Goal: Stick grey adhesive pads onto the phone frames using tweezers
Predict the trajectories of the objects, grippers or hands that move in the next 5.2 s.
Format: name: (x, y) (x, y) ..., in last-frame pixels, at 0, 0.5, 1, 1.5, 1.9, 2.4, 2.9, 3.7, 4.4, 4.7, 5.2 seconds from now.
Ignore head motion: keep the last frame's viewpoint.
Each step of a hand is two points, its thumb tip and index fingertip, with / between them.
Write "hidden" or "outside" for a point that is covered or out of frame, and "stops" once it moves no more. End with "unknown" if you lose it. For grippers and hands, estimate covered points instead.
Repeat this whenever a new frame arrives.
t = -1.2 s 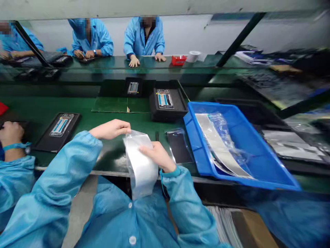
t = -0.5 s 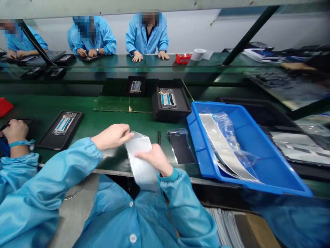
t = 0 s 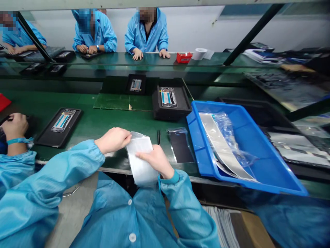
clear plastic bag of pad sheets: (142, 160) (144, 158) (143, 153) (131, 114) (127, 139) (132, 138) (133, 140) (132, 138) (135, 140) (138, 141) (142, 144)
left hand: (131, 136)/(124, 143) (136, 136)/(127, 139) (132, 143)/(126, 145) unknown
right hand: (135, 154)/(138, 153) (139, 158)/(139, 152) (137, 154)/(138, 148) (109, 75)/(105, 78) (147, 155)/(149, 148) (144, 169)/(142, 171) (146, 169)/(145, 171) (163, 167)/(161, 170) (151, 173)/(160, 162) (155, 168)/(154, 169) (164, 166)/(163, 170)

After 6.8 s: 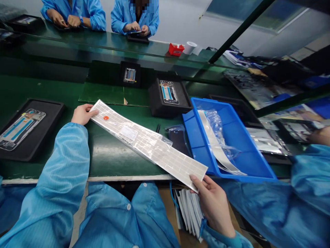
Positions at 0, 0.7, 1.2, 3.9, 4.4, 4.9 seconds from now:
clear plastic bag of pad sheets: (128, 132) (115, 127) (100, 124) hidden outside outside
sheet of grey adhesive pads: (168, 157) (217, 187) (218, 179) (154, 152) stops
left hand: (97, 111)/(94, 108) (90, 119)/(84, 118) (67, 123)/(65, 116) unknown
right hand: (193, 176)/(194, 172) (262, 235)/(264, 230) (254, 225)/(254, 219) unknown

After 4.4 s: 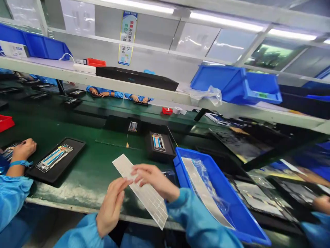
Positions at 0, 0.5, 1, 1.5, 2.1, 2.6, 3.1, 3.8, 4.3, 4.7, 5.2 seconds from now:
sheet of grey adhesive pads: (142, 191) (142, 191) (143, 185) (142, 185) (132, 173) (138, 179) (139, 191) (154, 208) (124, 223) (113, 230) (120, 200)
small strip of grey pads: hidden hidden hidden hidden hidden (110, 160) (134, 156) (130, 155) stops
left hand: (121, 193)/(126, 181) (134, 201)/(139, 190) (133, 184)/(136, 179) (123, 164)/(116, 156) (119, 156)/(116, 155) (112, 159)/(109, 155) (134, 168)/(134, 161) (136, 191)/(134, 191) (106, 219)/(113, 217) (106, 233)/(108, 227) (110, 222)/(106, 213)
right hand: (138, 168)/(138, 166) (140, 190)/(136, 197) (166, 164)/(166, 166) (158, 186)/(158, 180) (140, 188)/(142, 182) (128, 186)/(132, 174) (127, 213)/(127, 200) (135, 214)/(133, 198) (123, 222)/(123, 205) (116, 223)/(115, 220) (124, 201)/(128, 186)

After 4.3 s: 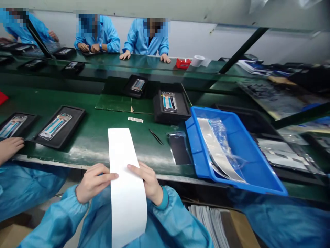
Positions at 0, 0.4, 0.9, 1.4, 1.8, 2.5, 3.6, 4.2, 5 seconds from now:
sheet of grey adhesive pads: (127, 185) (120, 187) (126, 163) (136, 170) (137, 168) (137, 149) (138, 143) (129, 153) (137, 153)
left hand: (112, 178)/(118, 176) (117, 185)/(118, 181) (119, 178)/(115, 171) (130, 179)/(130, 178) (130, 176)/(128, 177) (132, 157)/(129, 156) (135, 163)/(131, 155) (126, 168)/(125, 162) (134, 140)/(136, 130)
right hand: (129, 180)/(128, 167) (124, 178)/(123, 176) (131, 162)/(135, 149) (140, 158)/(139, 157) (142, 156)/(141, 154) (135, 166)/(136, 162) (134, 163)/(138, 154) (131, 171)/(135, 161) (141, 150)/(141, 154)

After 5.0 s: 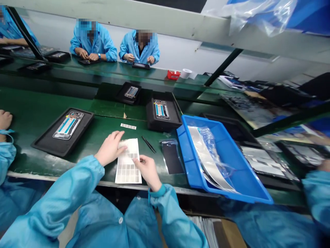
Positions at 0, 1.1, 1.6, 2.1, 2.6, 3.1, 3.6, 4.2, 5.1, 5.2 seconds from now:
sheet of grey adhesive pads: (128, 162) (129, 159) (134, 163) (150, 167) (152, 163) (151, 169) stops
black tweezers: (148, 144) (135, 138) (141, 143) (153, 145) (167, 145) (173, 150) (170, 151) (169, 151) (175, 151) (177, 152)
stacked black trays with phone frame: (64, 132) (69, 131) (86, 140) (121, 156) (122, 153) stops
left hand: (125, 148)/(127, 137) (67, 128)/(57, 128) (86, 135)/(72, 136) (117, 149)/(103, 149) (128, 138)/(127, 131) (147, 151)/(149, 150) (150, 153)/(152, 151) (150, 153)/(153, 152) (149, 154)/(152, 149) (149, 153)/(153, 147)
right hand: (132, 159)/(132, 163) (134, 137)/(132, 132) (139, 145)/(138, 143) (151, 148)/(150, 147) (160, 146)/(158, 140) (160, 152)/(163, 151) (159, 152)/(161, 151) (160, 152)/(161, 151) (164, 152)/(167, 151) (165, 152)/(168, 151)

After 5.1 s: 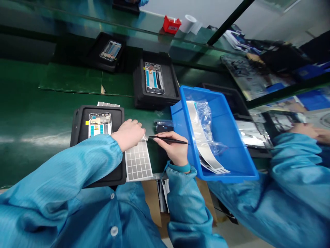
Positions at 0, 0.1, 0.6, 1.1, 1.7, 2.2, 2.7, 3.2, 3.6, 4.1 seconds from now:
black tweezers: (169, 140) (172, 141) (165, 150) (157, 149) (150, 141) (118, 119) (118, 118) (115, 118) stops
left hand: (136, 140)/(140, 133) (136, 141)/(141, 131) (134, 144)/(135, 148) (126, 144)/(128, 147) (107, 135)/(110, 129) (91, 136)/(96, 127) (90, 136)/(94, 124) stops
right hand: (154, 138)/(157, 136) (156, 139)/(160, 137) (146, 149)/(151, 147) (139, 148)/(145, 144) (131, 140)/(137, 138) (101, 121)/(109, 122) (100, 121)/(108, 122) stops

